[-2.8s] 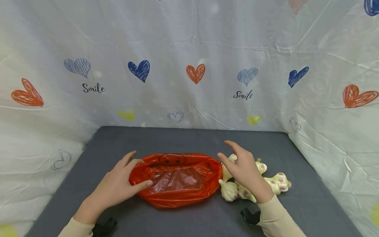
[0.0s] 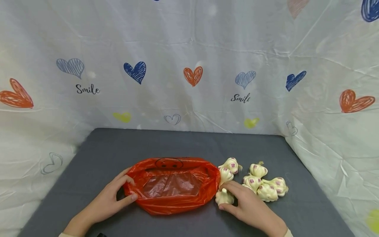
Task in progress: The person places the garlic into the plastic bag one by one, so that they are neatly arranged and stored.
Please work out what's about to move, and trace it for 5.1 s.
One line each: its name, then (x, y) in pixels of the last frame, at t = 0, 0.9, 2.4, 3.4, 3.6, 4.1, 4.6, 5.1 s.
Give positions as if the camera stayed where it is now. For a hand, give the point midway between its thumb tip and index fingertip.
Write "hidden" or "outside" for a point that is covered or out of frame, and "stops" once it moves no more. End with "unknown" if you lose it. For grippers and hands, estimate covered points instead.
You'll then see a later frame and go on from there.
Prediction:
white garlic bulb: (224, 198) (224, 185) (189, 162) (165, 157) (161, 158) (156, 161) (153, 166) (152, 170)
left hand: (135, 192) (134, 192) (134, 191) (137, 188) (138, 188) stops
right hand: (217, 200) (217, 186) (184, 163) (160, 158) (156, 158) (150, 161) (146, 168) (147, 172)

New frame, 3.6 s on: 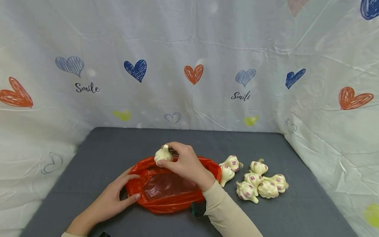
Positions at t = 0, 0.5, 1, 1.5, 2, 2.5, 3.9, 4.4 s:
white garlic bulb: (163, 156) (158, 160) (155, 165) (154, 169) stops
right hand: (158, 157) (151, 160) (148, 166) (148, 170) (149, 171) (150, 172) (151, 167) (153, 163)

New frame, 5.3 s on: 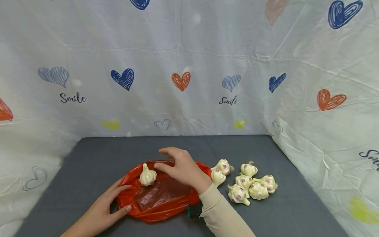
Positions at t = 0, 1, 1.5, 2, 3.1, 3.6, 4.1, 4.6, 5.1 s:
white garlic bulb: (223, 166) (223, 166) (223, 166) (223, 166) (223, 166) (223, 165) (224, 165) (223, 162) (223, 157)
right hand: (155, 159) (184, 146) (197, 147) (207, 150) (219, 161) (220, 163) (220, 163) (221, 160) (221, 155)

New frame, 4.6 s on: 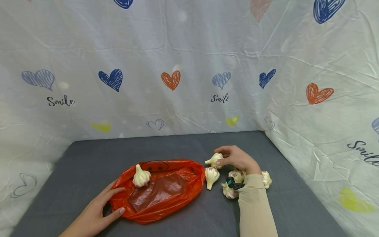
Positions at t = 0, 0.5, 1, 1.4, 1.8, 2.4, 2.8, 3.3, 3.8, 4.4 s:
white garlic bulb: (216, 160) (216, 155) (213, 152) (210, 151) (204, 151) (195, 153) (189, 154) (185, 156) (180, 158) (174, 160)
right hand: (214, 158) (214, 153) (210, 150) (207, 148) (202, 149) (192, 151) (186, 153) (181, 155) (177, 158) (171, 161)

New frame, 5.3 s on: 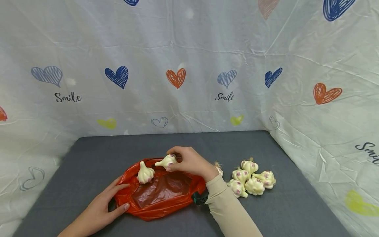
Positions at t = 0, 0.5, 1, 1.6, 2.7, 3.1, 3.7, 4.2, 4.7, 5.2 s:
white garlic bulb: (169, 162) (164, 165) (161, 167) (161, 173) (160, 173) (161, 173) stops
right hand: (165, 162) (159, 166) (156, 169) (155, 172) (155, 171) (156, 170) (157, 169) (158, 161) (167, 154) (181, 155)

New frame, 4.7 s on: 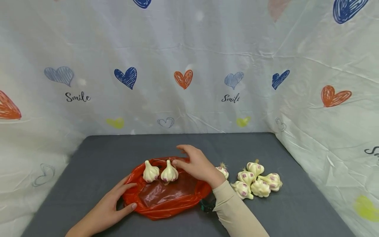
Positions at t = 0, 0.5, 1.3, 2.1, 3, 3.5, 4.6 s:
right hand: (173, 155) (187, 155) (201, 160) (209, 166) (212, 168) (212, 168) (217, 161)

